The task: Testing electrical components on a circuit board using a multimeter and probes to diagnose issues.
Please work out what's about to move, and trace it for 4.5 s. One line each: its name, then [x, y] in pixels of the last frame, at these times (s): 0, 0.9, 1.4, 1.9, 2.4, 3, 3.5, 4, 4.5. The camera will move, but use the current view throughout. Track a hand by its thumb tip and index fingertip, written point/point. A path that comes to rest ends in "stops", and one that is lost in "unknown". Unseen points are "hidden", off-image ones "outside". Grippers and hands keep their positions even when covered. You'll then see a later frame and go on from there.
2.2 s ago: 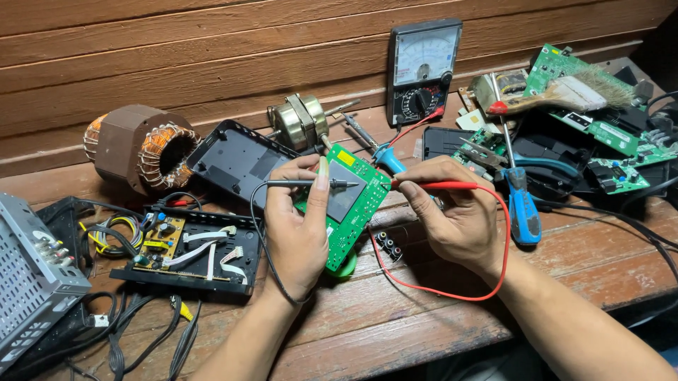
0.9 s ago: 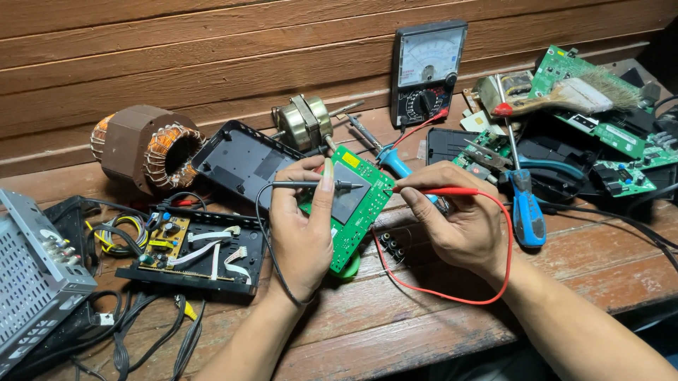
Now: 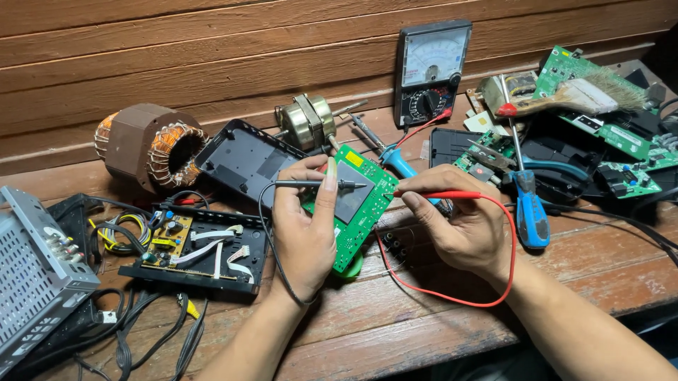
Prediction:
green circuit board with grey square pad: [353, 204] [353, 205] [353, 205] [354, 203] [354, 202] [354, 204] [357, 199] [352, 206] [356, 181]
black multimeter probe: [319, 184] [319, 184] [319, 185] [319, 184] [319, 184] [320, 184] [324, 189] [320, 205] [324, 176]
red multimeter probe: [441, 195] [438, 194] [436, 195] [437, 197] [439, 194] [438, 196] [436, 199] [428, 197] [436, 179]
left hand: [330, 176]/[324, 179] [331, 178]/[325, 180] [330, 178]/[324, 181] [330, 176]/[324, 180] [331, 178]/[325, 181] [331, 177]/[325, 181] [329, 185]/[329, 184] [334, 198]/[329, 200] [334, 171]/[334, 171]
right hand: [407, 193]/[402, 189] [404, 193]/[401, 190] [405, 192]/[401, 191] [405, 198]/[400, 197] [407, 193]/[402, 190] [407, 194]/[402, 193] [407, 198]/[400, 190] [400, 194]/[395, 192] [407, 176]/[400, 174]

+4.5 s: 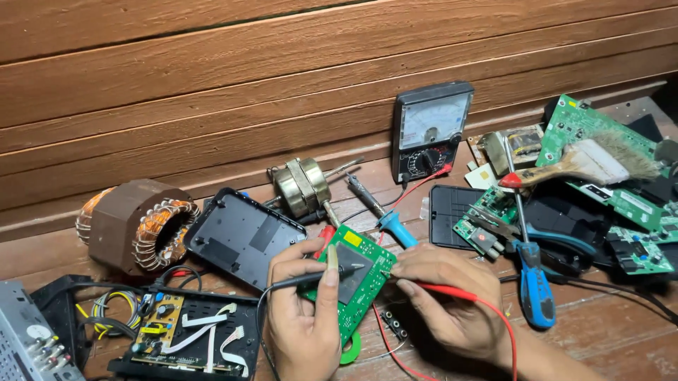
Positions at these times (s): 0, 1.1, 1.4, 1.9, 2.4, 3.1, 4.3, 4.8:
green circuit board with grey square pad: [350, 282] [332, 262] stops
black multimeter probe: [316, 277] [301, 256] stops
red multimeter probe: [434, 287] [418, 280] [424, 274] [420, 281] [418, 281] [415, 285] [412, 282] [417, 281]
left hand: [326, 273]/[326, 269] [310, 251]/[308, 249] stops
right hand: [404, 283]/[396, 276] [389, 270]/[383, 264] [395, 271]/[388, 259] [393, 279]/[383, 270] [388, 278]/[381, 269] [386, 282]/[380, 275] [383, 280]/[378, 275] [389, 280]/[382, 274]

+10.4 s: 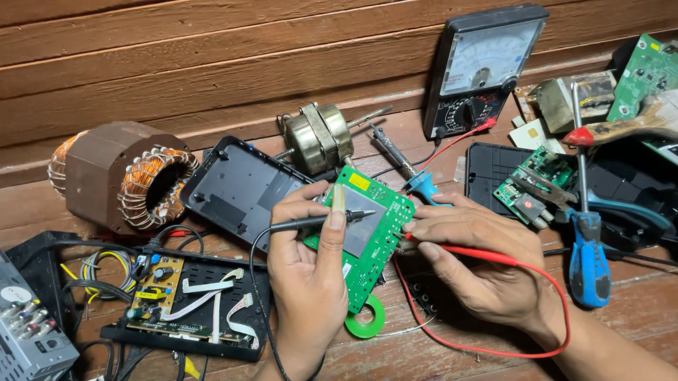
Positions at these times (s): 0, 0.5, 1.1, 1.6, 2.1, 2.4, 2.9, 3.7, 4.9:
red multimeter probe: [464, 250] [469, 248] [466, 249] [466, 249] [467, 250] [476, 241] [481, 232] stops
right hand: [427, 247]/[417, 239] [434, 246]/[426, 237] [431, 247]/[421, 240] [430, 246]/[420, 239] [430, 245]/[420, 238] [442, 238]/[432, 225] [445, 226]/[438, 215] [444, 228]/[438, 217] [441, 228]/[431, 215]

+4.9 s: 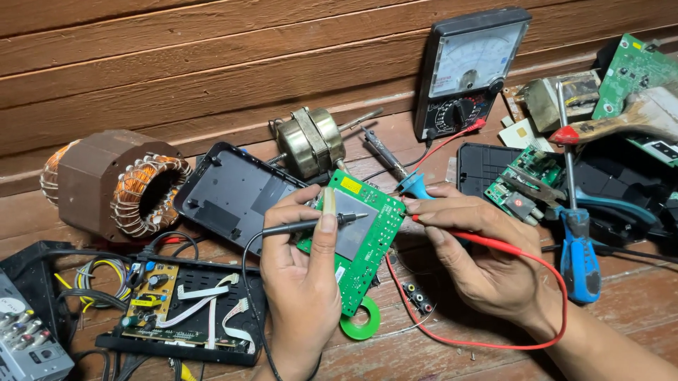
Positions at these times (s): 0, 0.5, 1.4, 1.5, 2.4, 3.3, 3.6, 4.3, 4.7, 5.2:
red multimeter probe: [470, 236] [466, 236] [462, 237] [462, 237] [462, 245] [455, 246] [456, 246] [465, 243] [461, 246] [461, 246]
right hand: [433, 231]/[423, 219] [430, 232]/[419, 217] [429, 233]/[417, 224] [430, 233]/[418, 224] [426, 240]/[417, 232] [423, 243]/[411, 236] [424, 243]/[410, 233] [430, 241]/[420, 230] [424, 241]/[414, 233] [423, 241]/[413, 231]

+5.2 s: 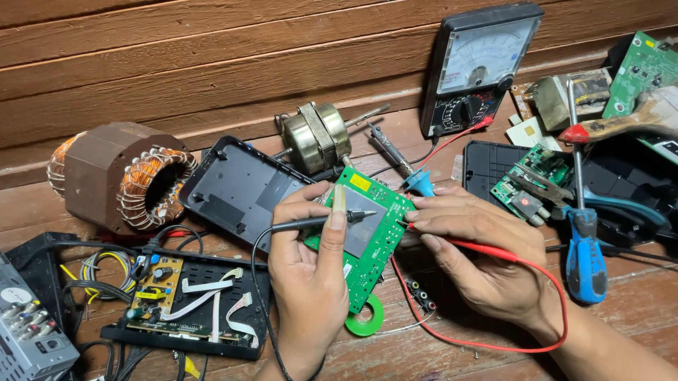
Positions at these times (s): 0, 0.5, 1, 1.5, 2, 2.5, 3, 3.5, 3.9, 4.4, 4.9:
right hand: [429, 238]/[418, 228] [429, 240]/[417, 230] [429, 238]/[416, 227] [438, 229]/[430, 216] [438, 230]/[426, 221] [436, 230]/[425, 220] [436, 237]/[426, 227] [430, 240]/[420, 232] [430, 239]/[416, 230] [429, 239]/[420, 231] [425, 248]/[412, 240]

